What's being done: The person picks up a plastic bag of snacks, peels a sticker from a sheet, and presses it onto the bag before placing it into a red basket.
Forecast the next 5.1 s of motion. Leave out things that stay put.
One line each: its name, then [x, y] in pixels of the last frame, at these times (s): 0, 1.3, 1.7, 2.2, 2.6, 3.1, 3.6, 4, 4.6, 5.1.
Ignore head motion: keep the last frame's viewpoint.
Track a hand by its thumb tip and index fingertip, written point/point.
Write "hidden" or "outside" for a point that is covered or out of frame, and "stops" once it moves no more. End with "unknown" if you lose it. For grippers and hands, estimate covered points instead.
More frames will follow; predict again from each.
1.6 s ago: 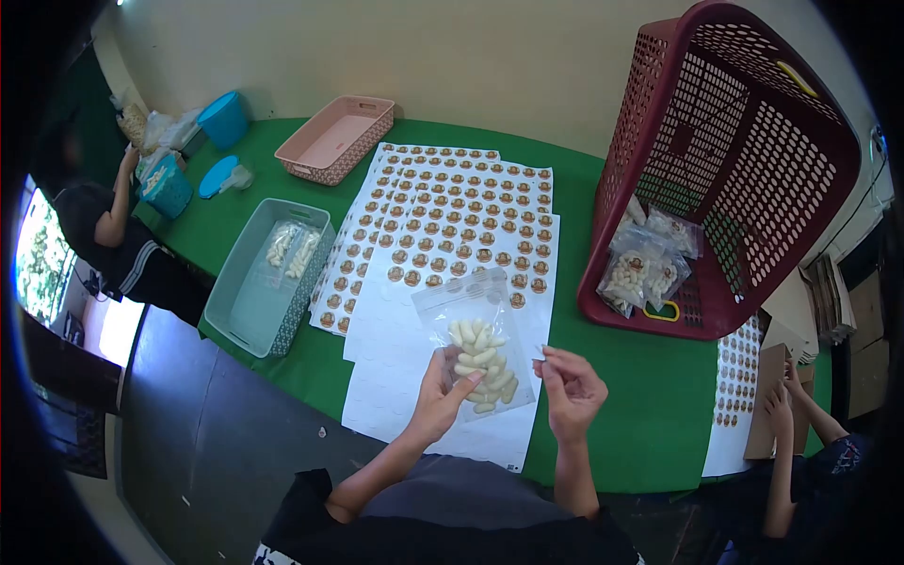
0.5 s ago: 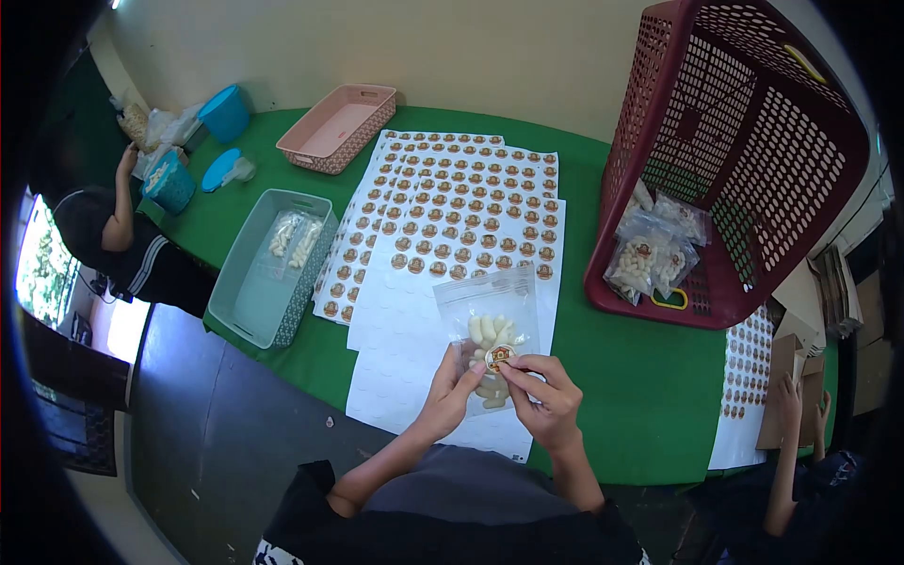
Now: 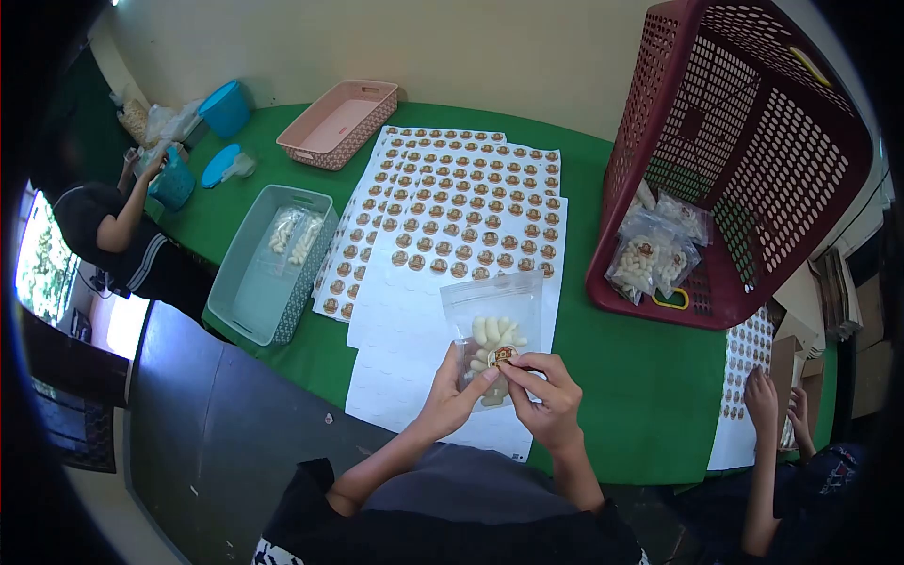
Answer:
clear zip bag of white snacks: [494, 340] [518, 361] [524, 362] [508, 367] [522, 358] [494, 387] [500, 403] [508, 395] [496, 357] [505, 389]
round brown logo sticker: [503, 356] [513, 377] [516, 375] [508, 377] [515, 374] [494, 399] [501, 413] [512, 408] hidden hidden
left hand: [492, 371]/[484, 339] [508, 377]/[503, 359] [523, 395]/[511, 358] [515, 381]/[514, 368] [503, 369]/[488, 332] [492, 353]/[497, 350] [509, 374]/[511, 371] [508, 370]/[518, 358] [526, 399]/[509, 324] [508, 373]/[510, 374]
right hand: [513, 380]/[507, 364] [519, 371]/[527, 358] [521, 372]/[516, 365] [542, 370]/[517, 354] [524, 374]/[509, 366] [483, 401]/[486, 385] [516, 380]/[516, 360] [536, 362]/[534, 355] [520, 395]/[509, 373] [523, 371]/[524, 364]

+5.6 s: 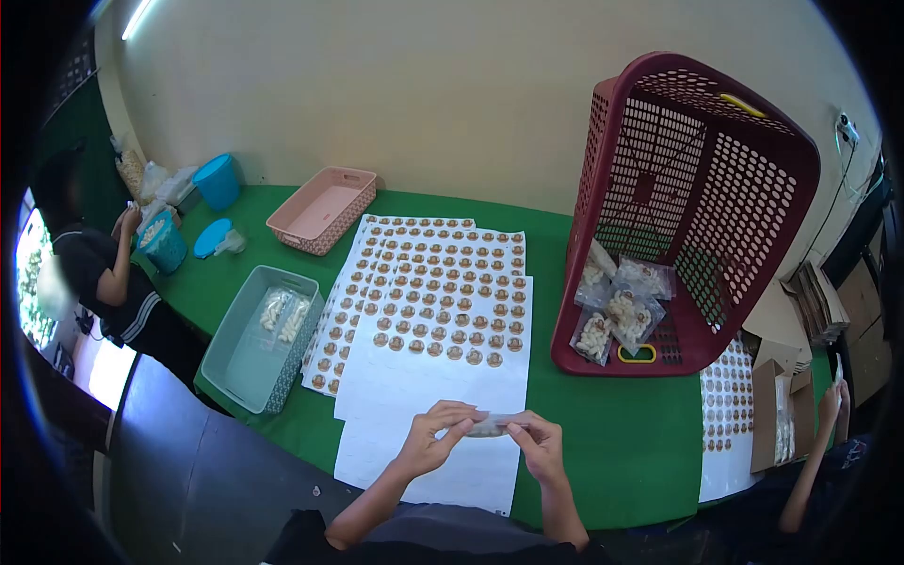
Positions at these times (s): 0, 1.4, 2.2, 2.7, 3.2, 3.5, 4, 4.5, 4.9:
clear zip bag of white snacks: [484, 425] [491, 413] [617, 359] stops
clear zip bag of white snacks: hidden hidden [268, 358] [268, 358] [268, 358] [268, 358] [268, 358] [278, 346] [233, 333]
round brown logo sticker: hidden [500, 424] [625, 350] [625, 350] [625, 350] [625, 350] hidden hidden hidden
round brown logo sticker: [494, 359] [494, 359] [494, 359] [494, 359] [494, 359] [494, 359] [494, 359] [494, 359] [518, 371]
left hand: [471, 423]/[479, 417] [463, 413]/[454, 394] [438, 421]/[412, 395] [438, 419]/[412, 396] [438, 419]/[411, 395] [438, 419]/[411, 395] [395, 398]/[385, 387] [280, 362]/[262, 347] [239, 342]/[236, 341]
right hand: [511, 427]/[501, 425] [515, 442]/[515, 420] [490, 390]/[500, 368] [486, 390]/[496, 368] [487, 391]/[496, 371] [486, 391]/[496, 370] [485, 394]/[509, 364] [491, 396]/[511, 362] [526, 381]/[531, 374]

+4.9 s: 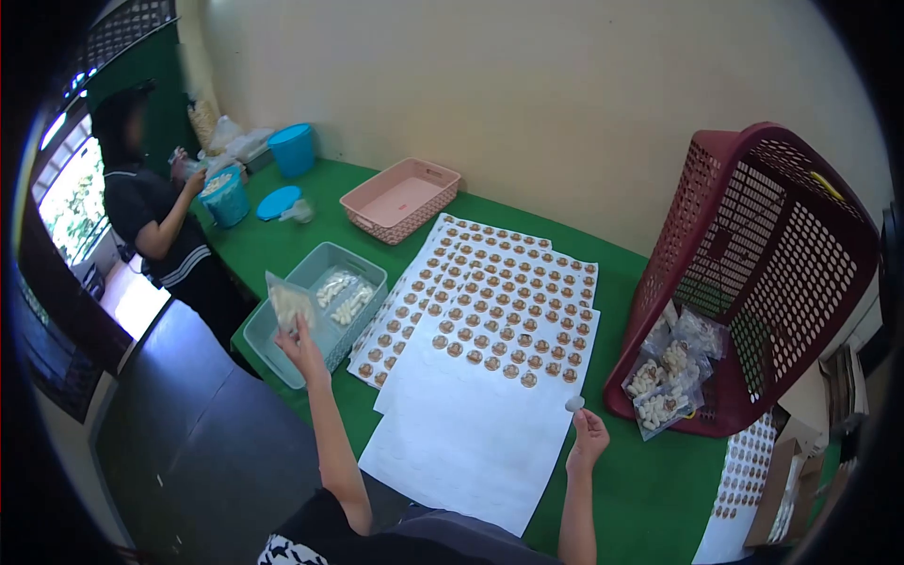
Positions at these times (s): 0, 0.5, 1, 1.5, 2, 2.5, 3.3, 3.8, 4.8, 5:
clear zip bag of white snacks: [291, 307] [514, 387] [548, 422] [573, 408] [576, 421] [567, 436] [382, 423] [361, 399] [345, 369] [338, 369]
round brown logo sticker: [575, 404] [574, 453] [575, 439] [581, 451] [581, 463] [561, 464] [355, 435] [333, 407] [322, 374] [315, 375]
left hand: [295, 317]/[291, 314] [493, 409]/[494, 386] [519, 475]/[514, 415] [523, 472]/[524, 416] [529, 483]/[524, 431] [517, 490]/[516, 433] [376, 441]/[390, 422] [358, 409]/[375, 392] [337, 344]/[356, 336] [344, 341]/[353, 343]
right hand: [577, 414]/[582, 409] [579, 459]/[577, 437] [575, 447]/[578, 439] [546, 466]/[558, 462] [550, 471]/[560, 469] [573, 494]/[603, 435] [379, 434]/[402, 411] [350, 416]/[359, 410] [337, 385]/[351, 382] [329, 389]/[348, 376]

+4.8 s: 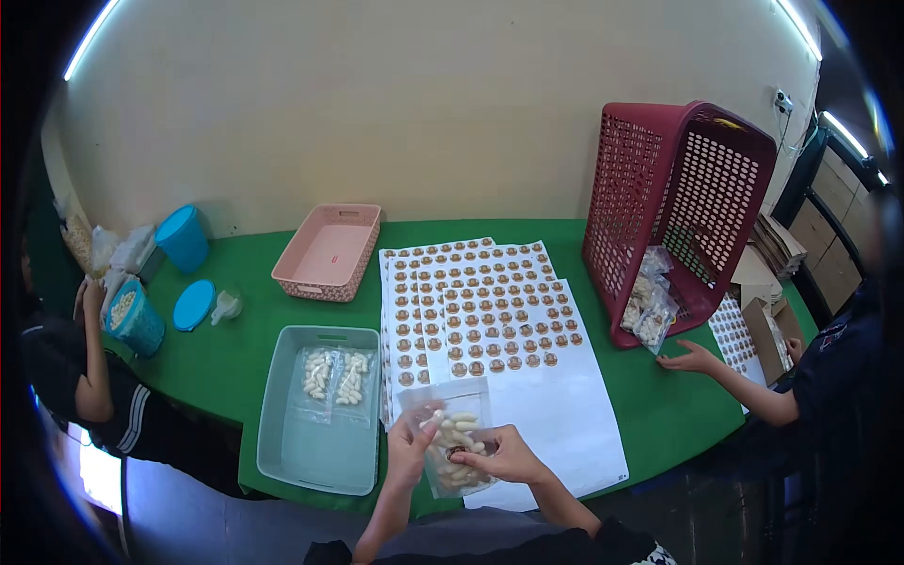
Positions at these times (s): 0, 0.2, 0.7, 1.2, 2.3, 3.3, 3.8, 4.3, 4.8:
clear zip bag of white snacks: [452, 438] [445, 442] [471, 436] [476, 428] [463, 385] [481, 399] [471, 395] [677, 321] [637, 304]
round brown logo sticker: [458, 455] [451, 461] [469, 460] [473, 455] hidden hidden [467, 424] hidden hidden
left hand: [429, 421]/[431, 403] [431, 414]/[437, 411] [460, 421]/[466, 419] [464, 424]/[468, 420] [476, 438]/[440, 387] [457, 420]/[440, 394] [460, 414]/[458, 398] [361, 399]/[350, 384] [343, 434]/[309, 421]
right hand: [456, 457]/[454, 447] [450, 467]/[446, 444] [469, 428]/[463, 415] [476, 423]/[475, 420] [471, 430]/[459, 406] [496, 400]/[492, 404] [472, 421]/[474, 413] [680, 338]/[679, 328] [635, 315]/[645, 314]

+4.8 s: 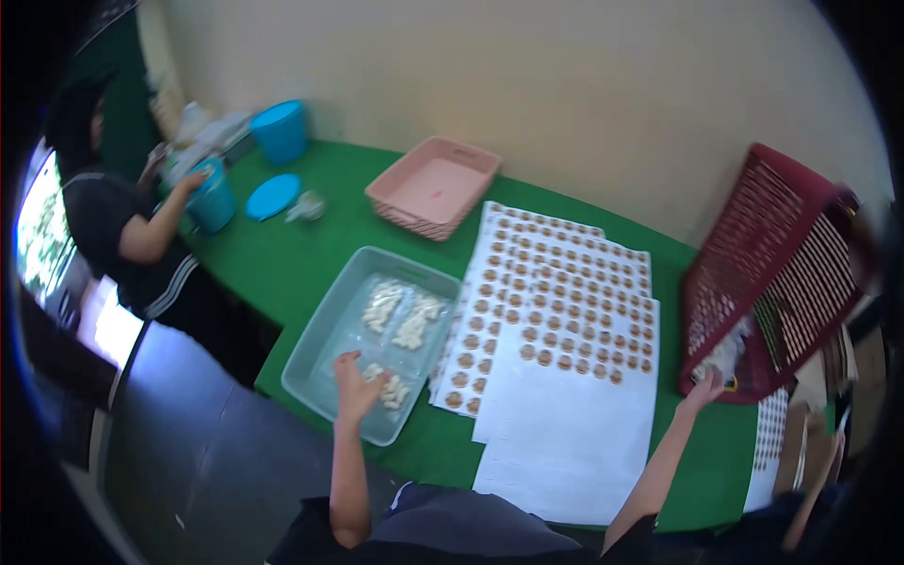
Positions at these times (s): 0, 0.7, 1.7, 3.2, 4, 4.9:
clear zip bag of white snacks: [381, 386] [348, 353] [564, 508] [532, 376] [532, 385] [538, 393]
round brown logo sticker: [616, 377] [616, 377] [616, 377] [629, 384] [555, 424] [566, 415]
left hand: [386, 377]/[355, 351] [374, 365]/[335, 327] [538, 496]/[566, 457] [537, 436]/[532, 398] [544, 444]/[531, 396] [535, 426]/[530, 398]
right hand: [710, 369]/[717, 372] [587, 420]/[599, 411] [582, 492]/[593, 461] [632, 392]/[643, 385] [558, 436]/[558, 419] [565, 432]/[570, 418]

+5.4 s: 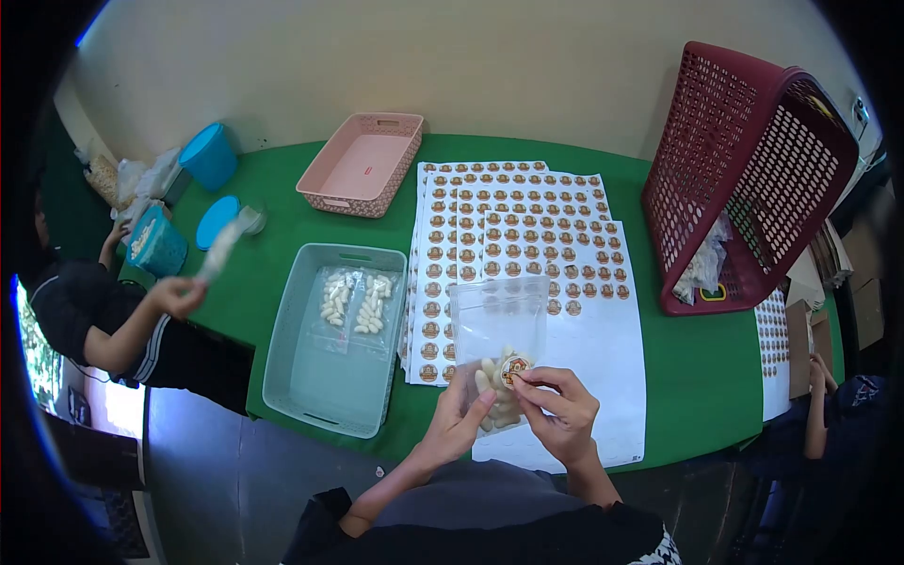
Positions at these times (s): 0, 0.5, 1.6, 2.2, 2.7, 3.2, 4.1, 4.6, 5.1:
clear zip bag of white snacks: [500, 353] [501, 353] [500, 367] [506, 376] [489, 370] [495, 372] [488, 391] [487, 414] [497, 398]
round brown logo sticker: [514, 371] [510, 372] [513, 382] [506, 387] [491, 381] [498, 383] [497, 404] [491, 434] [501, 416]
left hand: [490, 390]/[489, 364] [489, 390]/[488, 364] [496, 393]/[491, 380] [501, 398]/[483, 384] [489, 388]/[492, 387] [493, 394]/[492, 386] [483, 393]/[470, 353] [491, 385]/[492, 388] [499, 387]/[506, 371]
right hand: [521, 391]/[518, 380] [520, 396]/[514, 383] [508, 382]/[511, 399] [507, 390]/[513, 405] [508, 392]/[514, 379] [501, 387]/[501, 378] [496, 405]/[492, 395] [501, 395]/[495, 380] [507, 397]/[501, 383]

